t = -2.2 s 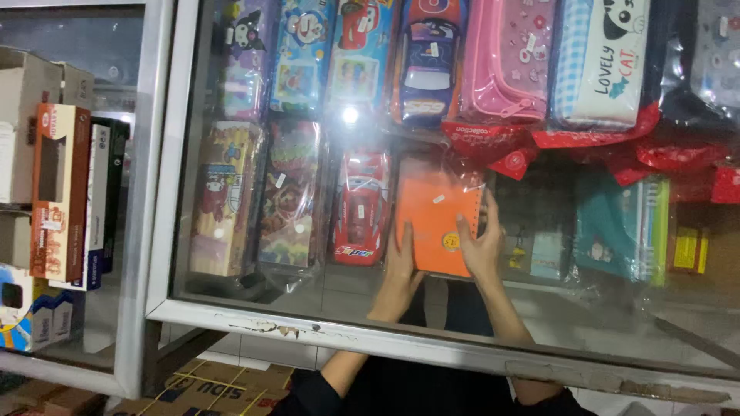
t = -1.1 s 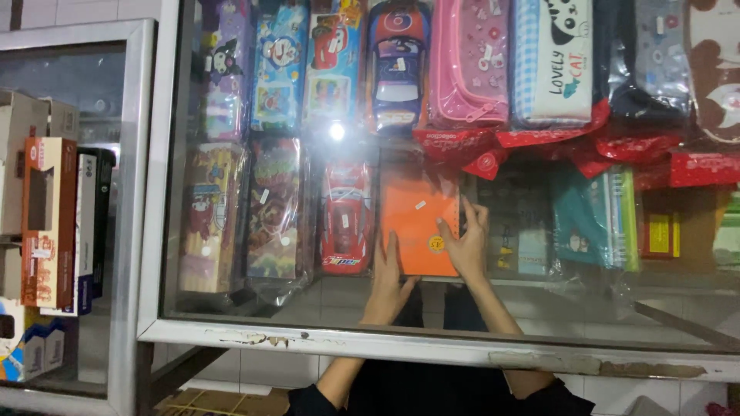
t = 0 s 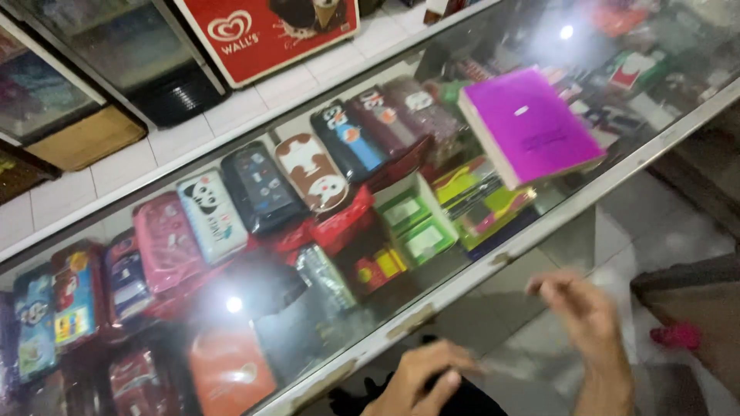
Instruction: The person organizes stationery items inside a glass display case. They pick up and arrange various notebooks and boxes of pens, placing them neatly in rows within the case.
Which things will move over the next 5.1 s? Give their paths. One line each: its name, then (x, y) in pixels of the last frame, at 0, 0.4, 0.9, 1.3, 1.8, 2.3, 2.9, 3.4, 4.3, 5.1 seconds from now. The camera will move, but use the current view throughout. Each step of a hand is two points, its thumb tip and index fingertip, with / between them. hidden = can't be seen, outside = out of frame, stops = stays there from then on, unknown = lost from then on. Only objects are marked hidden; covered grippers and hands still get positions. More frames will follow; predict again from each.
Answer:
purple diary: (531, 125) (543, 126) (539, 124) (533, 141) outside (319, 410) (279, 326) (271, 316) (278, 312) (290, 340)
left hand: (456, 373)/(475, 376) (528, 173)/(500, 151) (515, 170)/(495, 157) (494, 195)/(484, 183) outside outside (264, 364)/(255, 354) (259, 347)/(244, 327) (270, 342)/(254, 321) outside/(441, 406)
right hand: (547, 298)/(538, 286) (556, 154)/(588, 137) (548, 159)/(585, 131) (582, 161)/(589, 123) outside (369, 414)/(362, 391) (307, 343)/(320, 311) (291, 332)/(308, 294) (293, 331)/(308, 299) (488, 316)/(473, 299)

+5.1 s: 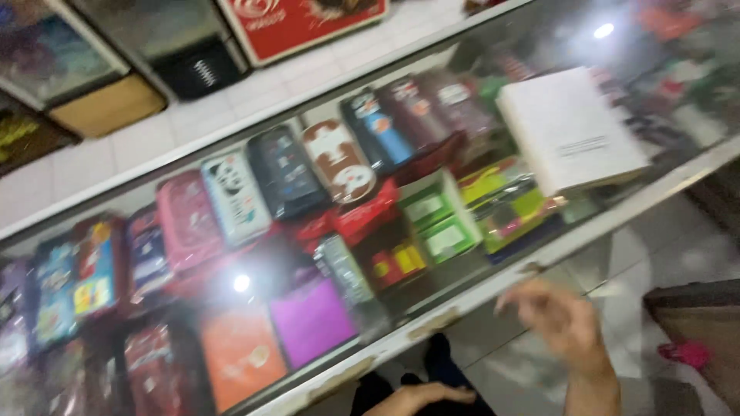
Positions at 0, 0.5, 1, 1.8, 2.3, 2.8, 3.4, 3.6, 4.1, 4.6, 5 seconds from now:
silver glitter diary: (571, 129) (523, 133) (513, 136) (446, 297) outside (308, 318) (312, 296) (310, 293) (303, 291) (300, 292) (296, 292)
left hand: (443, 413)/(464, 400) (542, 132)/(501, 110) (512, 143)/(485, 128) (309, 327)/(316, 284) outside (246, 339)/(260, 326) (274, 324)/(266, 310) (285, 322)/(264, 299) (288, 320)/(270, 298) stops
right hand: (527, 315)/(513, 296) (578, 139)/(604, 117) (558, 136)/(578, 117) (501, 283)/(516, 286) outside (313, 320)/(324, 291) (322, 299)/(330, 273) (321, 298)/(327, 271) (304, 300)/(323, 270) stops

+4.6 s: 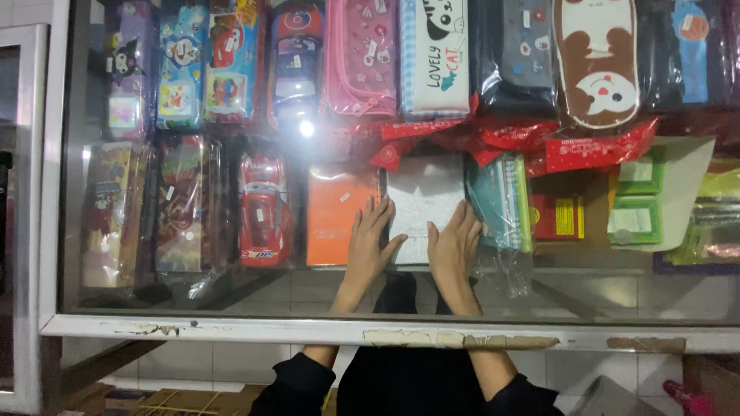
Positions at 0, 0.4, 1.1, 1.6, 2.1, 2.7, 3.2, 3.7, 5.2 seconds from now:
silver glitter diary: (425, 211) (425, 211) (436, 248) (436, 248) (436, 248) (436, 248) (436, 248) (436, 248) hidden
pink diary: hidden hidden hidden hidden outside outside outside outside (435, 214)
left hand: (408, 238)/(394, 204) (407, 238)/(392, 204) outside outside outside outside outside (434, 366)/(425, 346) (413, 246)/(400, 203)
right hand: (430, 223)/(462, 201) (428, 226)/(460, 203) outside outside outside outside outside outside (440, 229)/(474, 202)

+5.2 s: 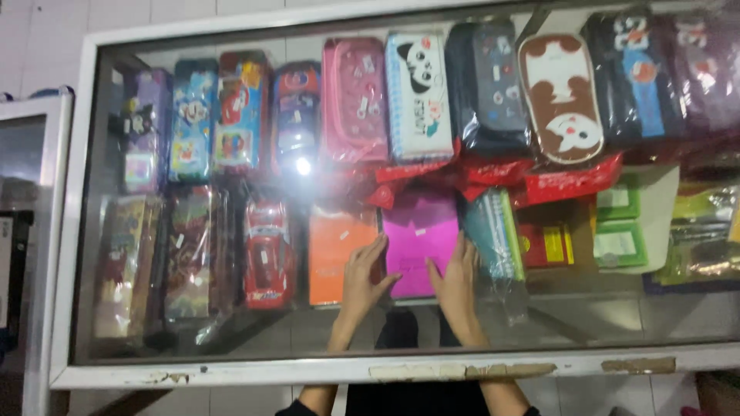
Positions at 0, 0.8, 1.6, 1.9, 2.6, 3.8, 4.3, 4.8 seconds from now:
gold glitter diary: outside outside outside outside outside outside (399, 290) (407, 243)
pink diary: (422, 245) (422, 239) (416, 272) (416, 272) (416, 272) (416, 272) (416, 272) hidden
left hand: (402, 277)/(388, 237) (402, 272)/(389, 231) outside unknown
right hand: (427, 260)/(458, 232) (428, 254)/(458, 232) outside outside outside outside (422, 320)/(440, 278) (428, 265)/(450, 235)

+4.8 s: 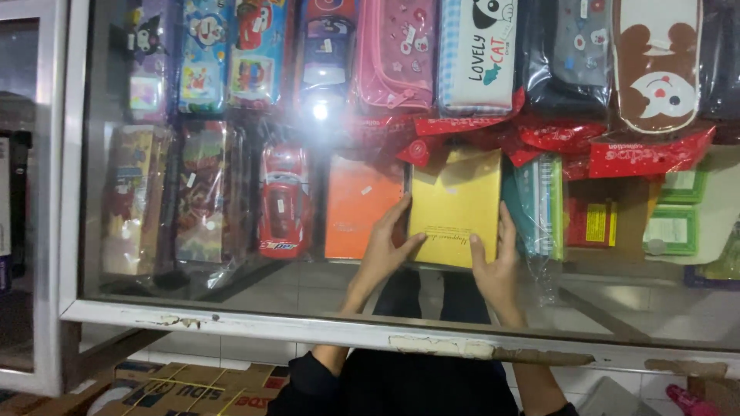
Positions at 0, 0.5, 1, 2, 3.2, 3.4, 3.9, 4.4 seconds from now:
gold glitter diary: (454, 209) (452, 204) (450, 202) (448, 232) (448, 232) (448, 232) (448, 232) hidden
purple diary: outside outside outside outside outside outside (453, 339) (459, 251)
left hand: (424, 239)/(410, 199) (425, 234)/(414, 193) (423, 232)/(411, 190) outside outside outside/(462, 402) (362, 317)/(369, 307) (417, 252)/(408, 228)
right hand: (475, 236)/(505, 205) (464, 224)/(497, 199) (459, 219)/(493, 196) outside outside outside (483, 354)/(485, 298) (476, 271)/(509, 229)

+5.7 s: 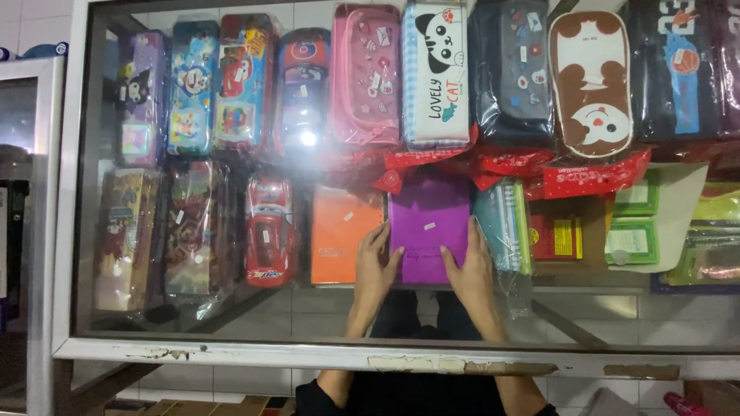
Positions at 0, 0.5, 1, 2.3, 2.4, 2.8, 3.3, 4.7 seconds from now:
purple diary: (429, 231) (427, 233) (426, 248) stops
open white pen box: outside outside outside outside outside outside outside (107, 108)
left hand: (404, 250)/(390, 224) (402, 252)/(389, 226) (391, 271)/(377, 247) outside outside outside outside outside
right hand: (443, 250)/(471, 219) (441, 249)/(466, 220) (397, 348)/(390, 318) outside outside outside outside (179, 168)/(155, 90)

